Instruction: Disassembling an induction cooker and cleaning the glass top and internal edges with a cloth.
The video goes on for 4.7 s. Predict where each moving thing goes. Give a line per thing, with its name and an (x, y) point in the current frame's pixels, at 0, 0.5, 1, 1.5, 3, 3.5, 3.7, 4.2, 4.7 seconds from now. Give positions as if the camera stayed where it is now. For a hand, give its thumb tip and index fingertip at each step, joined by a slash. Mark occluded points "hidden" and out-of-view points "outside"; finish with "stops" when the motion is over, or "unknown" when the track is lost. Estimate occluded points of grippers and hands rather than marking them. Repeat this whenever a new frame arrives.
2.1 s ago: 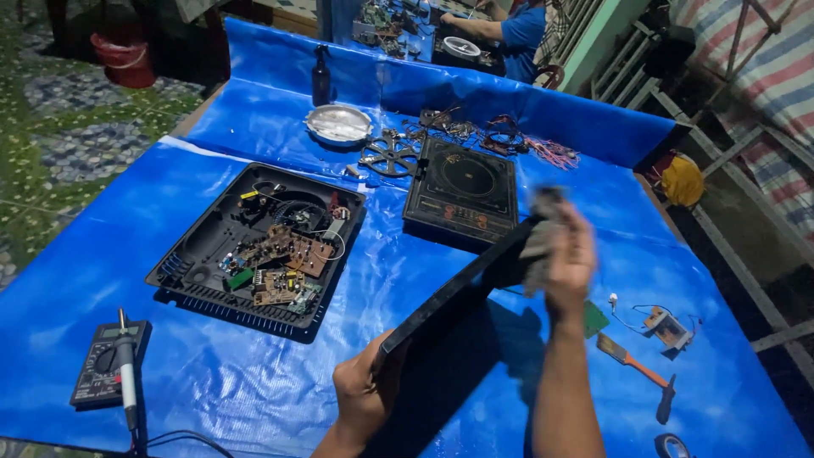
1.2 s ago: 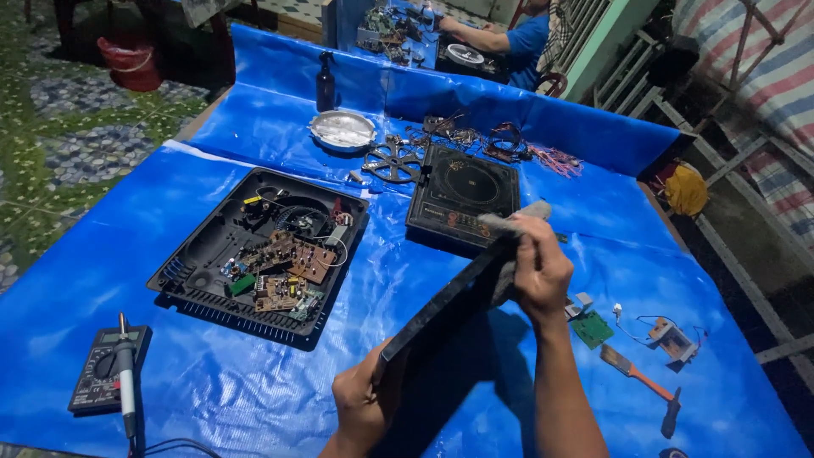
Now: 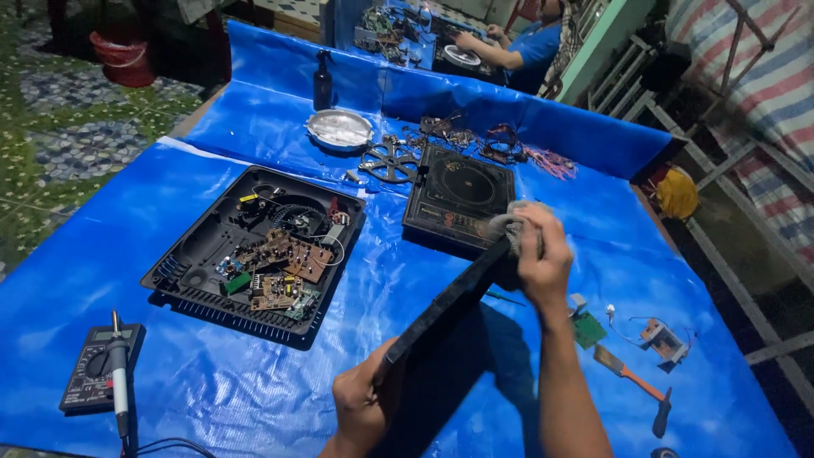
black glass cooker top with silver control panel: (452, 312) (447, 317) (456, 309) (455, 317) (468, 311) (464, 321) (465, 317) (470, 319) (469, 311)
grey cleaning cloth: (511, 234) (486, 248) (476, 259) (488, 280) (496, 269) (503, 270) (487, 261) (502, 264) (507, 287)
left hand: (399, 364)/(399, 343) (397, 366)/(400, 339) (399, 368)/(402, 340) (400, 370)/(406, 342) (410, 376)/(411, 341) (415, 379)/(411, 346) (404, 374)/(407, 343) (409, 377)/(409, 345) (405, 371)/(407, 343)
right hand: (534, 228)/(524, 214) (487, 265)/(477, 249) (496, 269)/(484, 257) (504, 261)/(488, 256) (516, 269)/(497, 254) (514, 274)/(502, 263) (511, 277)/(488, 265) (520, 275)/(511, 269) (533, 245)/(527, 247)

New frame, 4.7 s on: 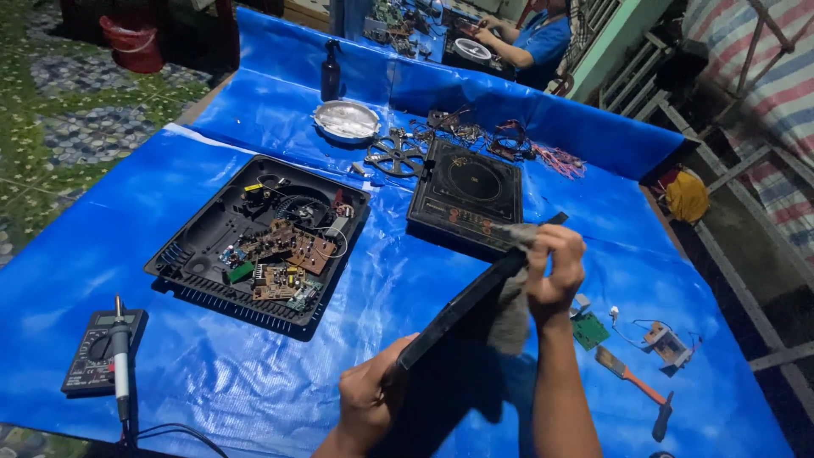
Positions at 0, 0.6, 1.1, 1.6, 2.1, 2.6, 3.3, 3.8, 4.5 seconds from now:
black glass cooker top with silver control panel: (473, 309) (476, 292) (519, 282) (494, 300) (462, 298) (457, 297) (466, 303) (465, 304) (462, 297)
grey cleaning cloth: (513, 286) (530, 269) (645, 177) (578, 216) (429, 327) (457, 280) (469, 261) (447, 289) (473, 264)
left hand: (407, 368)/(410, 340) (401, 370)/(408, 343) (412, 400)/(391, 336) (433, 387)/(390, 328) (404, 355)/(405, 315) (410, 350)/(407, 320) stops
right hand: (541, 244)/(534, 245) (564, 224)/(546, 221) (654, 197)/(646, 167) (611, 226)/(581, 215) (437, 320)/(439, 298) (480, 262)/(474, 260) (497, 270)/(486, 252) (469, 308)/(464, 284) (498, 279)/(485, 264)

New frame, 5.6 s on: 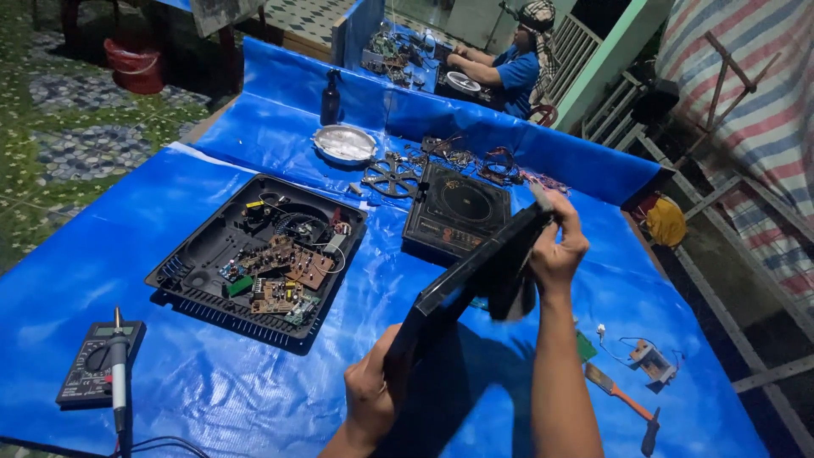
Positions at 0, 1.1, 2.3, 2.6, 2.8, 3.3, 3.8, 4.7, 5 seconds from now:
black glass cooker top with silver control panel: (464, 290) (430, 301) (445, 337) (438, 337) (445, 331) (442, 338) (450, 343) (452, 338) (442, 334)
grey cleaning cloth: (525, 261) (492, 248) (475, 299) (459, 355) (426, 341) (492, 332) (506, 306) (516, 271) (463, 312)
left hand: (402, 353)/(403, 327) (349, 379)/(285, 329) (392, 346)/(392, 332) (390, 339)/(389, 326) (387, 340)/(389, 326) (389, 343)/(391, 329) (401, 361)/(401, 335) (395, 357)/(396, 337) (390, 346)/(390, 329)
right hand: (549, 225)/(540, 205) (491, 248)/(491, 236) (482, 298)/(487, 280) (484, 295)/(469, 270) (429, 332)/(411, 294) (528, 276)/(502, 271) (518, 298)/(498, 280) (537, 280)/(515, 260) (478, 320)/(461, 288)

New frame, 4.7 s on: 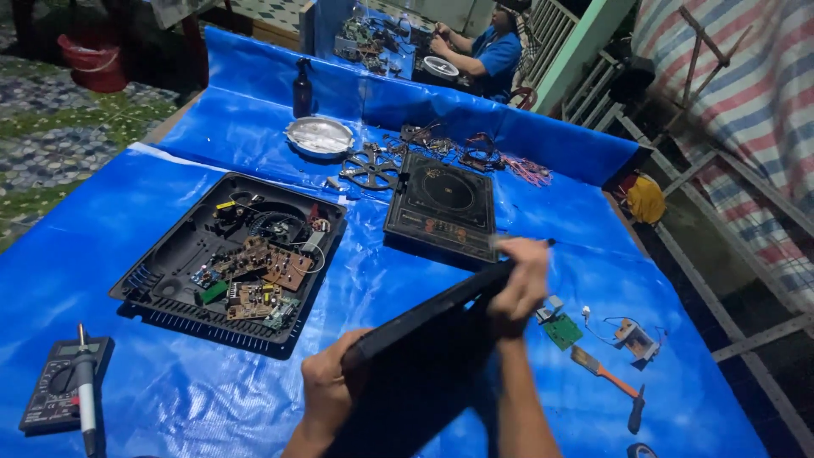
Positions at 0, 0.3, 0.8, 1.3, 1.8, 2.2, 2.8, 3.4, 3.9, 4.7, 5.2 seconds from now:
black glass cooker top with silver control panel: (435, 333) (425, 329) (420, 327) (434, 322) (429, 316) (415, 309) (418, 317) (443, 307) (454, 301) (462, 324) (448, 333)
grey cleaning cloth: (497, 261) (445, 306) (449, 263) (511, 250) (476, 304) (401, 278) (443, 258) (481, 243) (520, 227) (420, 339) (533, 244)
left hand: (376, 356)/(377, 335) (372, 344)/(371, 327) (365, 338)/(362, 331) (372, 342)/(366, 334) (373, 340)/(367, 331) (361, 330)/(351, 335) (364, 336)/(360, 327) (368, 344)/(368, 333) (373, 368)/(321, 304) (410, 354)/(406, 325) (406, 343)/(399, 324)
right hand: (518, 270)/(495, 250) (459, 314)/(441, 282) (468, 306)/(444, 268) (522, 268)/(503, 236) (525, 259)/(509, 233) (427, 322)/(409, 282) (455, 305)/(445, 272) (534, 244)/(552, 221) (517, 219)/(533, 194) (438, 333)/(426, 322) (552, 236)/(542, 223)

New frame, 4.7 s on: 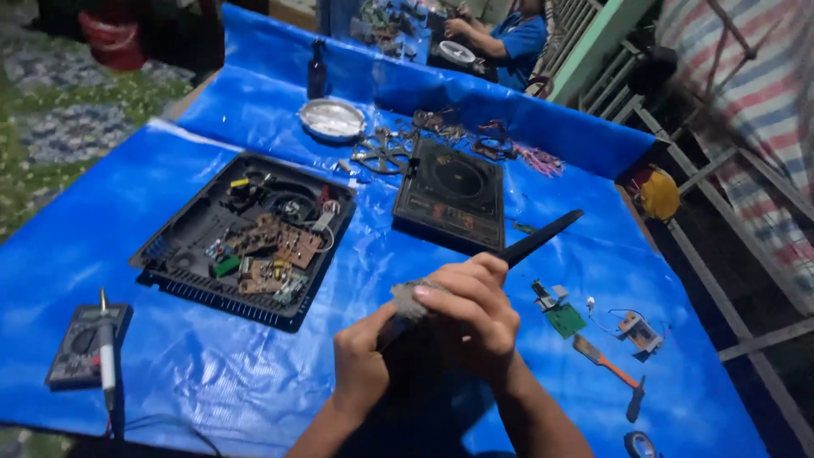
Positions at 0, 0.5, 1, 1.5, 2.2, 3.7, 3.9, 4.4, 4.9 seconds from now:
black glass cooker top with silver control panel: (458, 299) (446, 309) (457, 280) (482, 281) (412, 301) (414, 370) (416, 367) (423, 366) (432, 355)
grey cleaning cloth: (413, 305) (538, 224) (509, 318) (528, 315) stops
left hand: (408, 329)/(405, 301) (404, 318)/(398, 300) (405, 320)/(405, 302) (409, 327)/(406, 303) (332, 283)/(321, 275) (348, 373)/(357, 370) (355, 376)/(361, 369) (361, 385)/(369, 376) (306, 371)/(306, 373)
right hand: (432, 302)/(420, 291) (552, 217)/(542, 204) (538, 274)/(542, 269) (498, 294)/(492, 288) (494, 306)/(489, 308) (487, 404)/(539, 374) (512, 412)/(525, 401) (492, 398)/(505, 373) (509, 364)/(510, 335)

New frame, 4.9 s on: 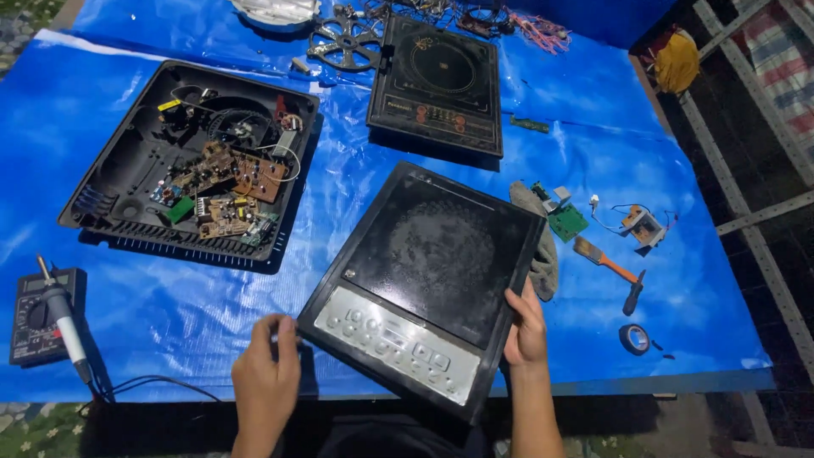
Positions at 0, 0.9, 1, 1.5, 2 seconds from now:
black glass cooker top with silver control panel: (426, 286) (417, 279) (416, 276) (440, 213) (448, 94)
left hand: (289, 326)/(291, 324) (325, 323)/(322, 355) (326, 319)/(320, 351) (345, 277)/(348, 296) (236, 262)/(201, 253)
right hand: (509, 290)/(509, 257) (487, 310)/(479, 289) (489, 321)/(482, 302) (522, 254)/(512, 246) (503, 112)/(508, 119)

